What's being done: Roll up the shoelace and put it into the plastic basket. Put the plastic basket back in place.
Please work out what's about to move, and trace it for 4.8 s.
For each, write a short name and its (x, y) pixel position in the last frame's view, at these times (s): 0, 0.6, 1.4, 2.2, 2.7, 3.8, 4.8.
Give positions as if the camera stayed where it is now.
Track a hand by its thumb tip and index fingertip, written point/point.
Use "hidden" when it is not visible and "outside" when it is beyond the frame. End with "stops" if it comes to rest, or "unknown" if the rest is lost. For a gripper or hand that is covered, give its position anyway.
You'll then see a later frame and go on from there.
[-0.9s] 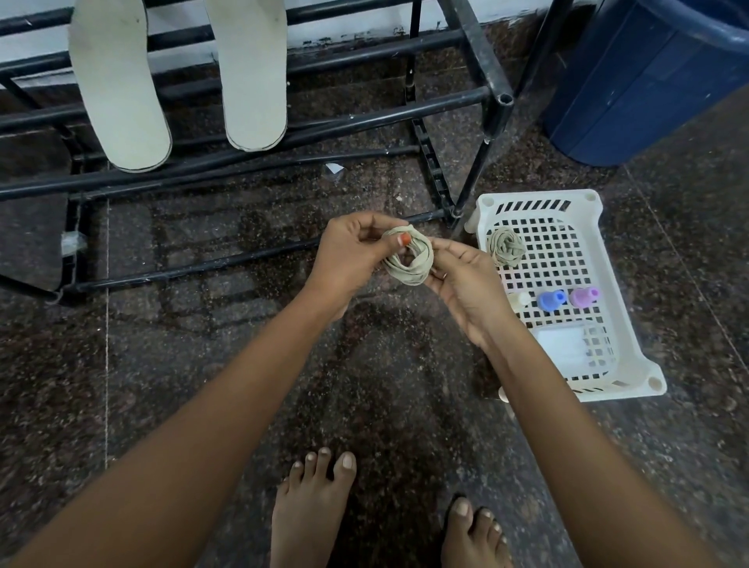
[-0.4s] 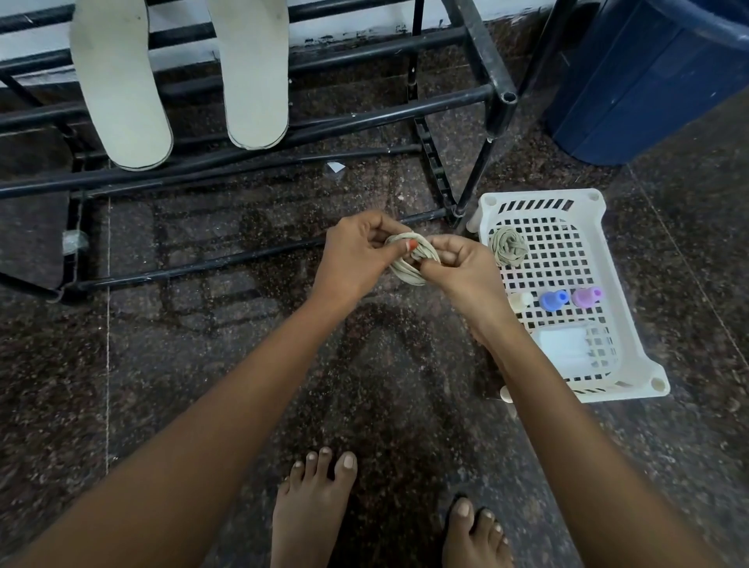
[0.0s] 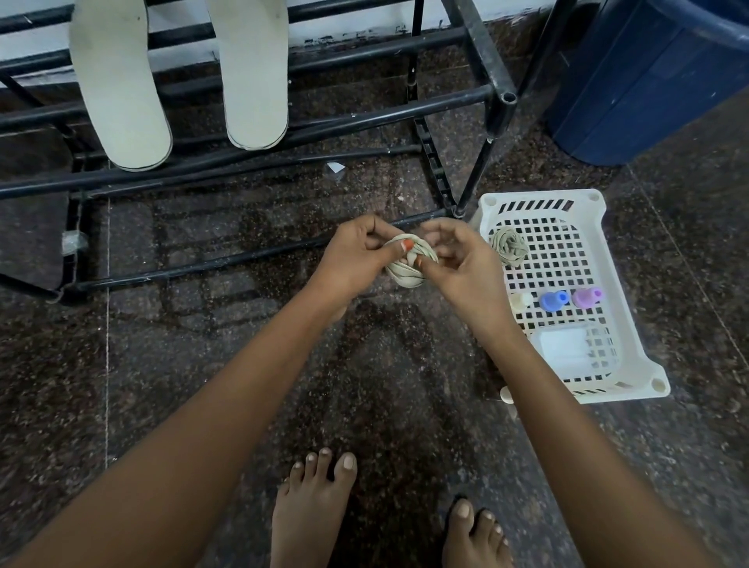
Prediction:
coiled beige shoelace: (410, 260) (412, 260) (434, 269) (551, 256) (561, 247) stops
white plastic basket: (562, 294) (562, 294) (562, 294) (562, 294) (562, 294) (562, 294) (563, 250)
left hand: (407, 245)/(405, 242) (415, 246)/(412, 243) (440, 255)/(437, 251) (541, 255)/(535, 248) (547, 248)/(549, 241) (498, 284)/(485, 265) (519, 312)/(524, 311)
right hand: (416, 260)/(419, 228) (423, 248)/(425, 238) (444, 261)/(442, 241) (559, 251)/(566, 247) (568, 240)/(575, 239) (631, 295)/(635, 288) (644, 313)/(645, 313)

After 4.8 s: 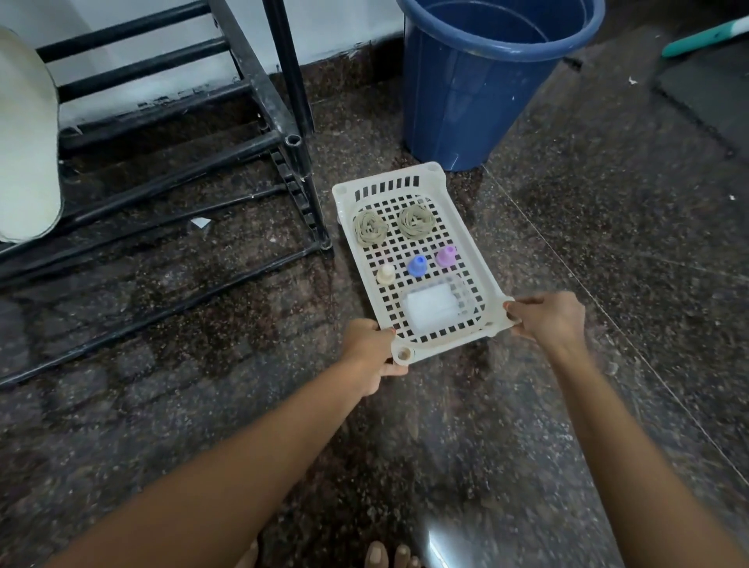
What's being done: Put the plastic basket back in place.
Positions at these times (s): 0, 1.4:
white plastic basket: (417, 262) (354, 161)
left hand: (393, 331)/(399, 328) (348, 234)/(348, 244)
right hand: (507, 303)/(510, 303) (433, 210)/(441, 203)

